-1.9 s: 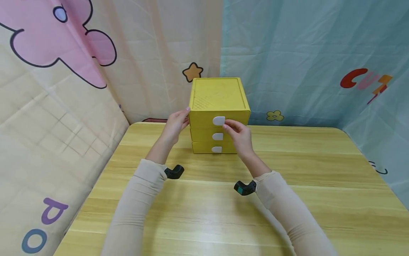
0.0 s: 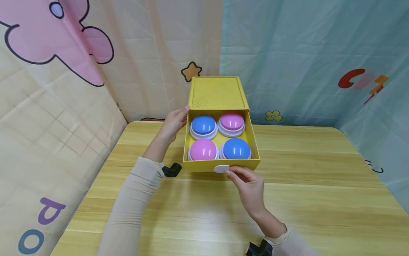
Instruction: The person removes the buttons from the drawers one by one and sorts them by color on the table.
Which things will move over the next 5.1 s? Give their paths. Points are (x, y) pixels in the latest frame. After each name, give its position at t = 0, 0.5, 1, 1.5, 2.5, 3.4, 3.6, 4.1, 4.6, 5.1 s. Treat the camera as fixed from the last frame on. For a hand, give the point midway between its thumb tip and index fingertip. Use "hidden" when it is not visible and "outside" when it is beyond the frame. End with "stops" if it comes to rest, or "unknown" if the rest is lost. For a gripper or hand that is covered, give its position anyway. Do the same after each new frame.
blue dome button: (236, 150) (236, 150) (236, 150) (236, 150) (236, 152) (246, 133) (259, 131) (284, 143) (287, 161) (285, 167)
right hand: (227, 172) (227, 175) (242, 172) (246, 145) (232, 155) (247, 133) (260, 130) (286, 142) (287, 158) (284, 165)

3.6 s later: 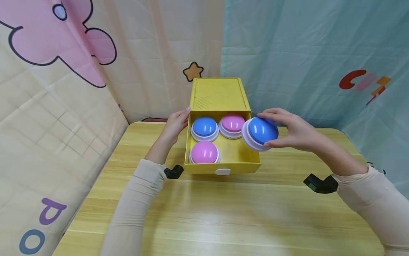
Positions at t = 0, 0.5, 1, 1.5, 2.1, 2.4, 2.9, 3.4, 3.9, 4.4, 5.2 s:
blue dome button: (260, 133) (286, 145) (289, 162) (286, 169) stops
pink dome button: (204, 153) (204, 153) (204, 153) (204, 153) (204, 153) (204, 153) (204, 153) (204, 153) (204, 153) (203, 154) (223, 140)
right hand: (261, 132) (287, 143) (288, 159) (285, 167) (285, 158) (282, 148) (265, 131) (223, 139) (205, 149) (200, 155) (223, 140)

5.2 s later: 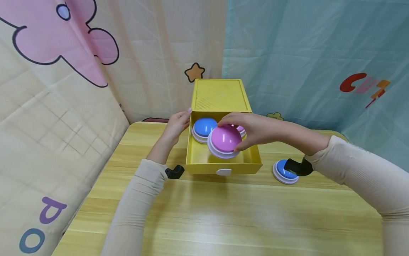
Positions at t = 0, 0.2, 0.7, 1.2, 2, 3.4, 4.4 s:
pink dome button: (225, 141) (239, 140) (281, 153) (299, 180) (296, 209) stops
right hand: (225, 141) (239, 139) (284, 155) (301, 181) (298, 209) (255, 127) (231, 126)

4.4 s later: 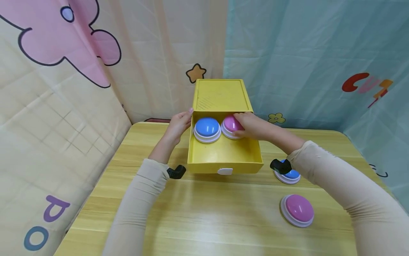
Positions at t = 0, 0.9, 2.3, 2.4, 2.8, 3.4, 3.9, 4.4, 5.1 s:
pink dome button: (233, 127) (238, 131) (341, 197) (342, 204) (342, 216) (336, 216) stops
right hand: (231, 126) (236, 131) (344, 197) (346, 203) (346, 213) (344, 204) (319, 166) (272, 135) (213, 122)

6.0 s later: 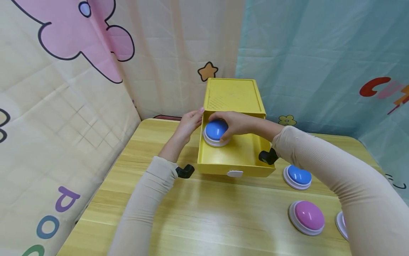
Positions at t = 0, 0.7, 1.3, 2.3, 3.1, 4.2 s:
blue dome button: (216, 132) (236, 122) (292, 133) (337, 180) (334, 183) (334, 183)
right hand: (213, 131) (233, 121) (292, 131) (338, 177) (331, 170) (246, 180)

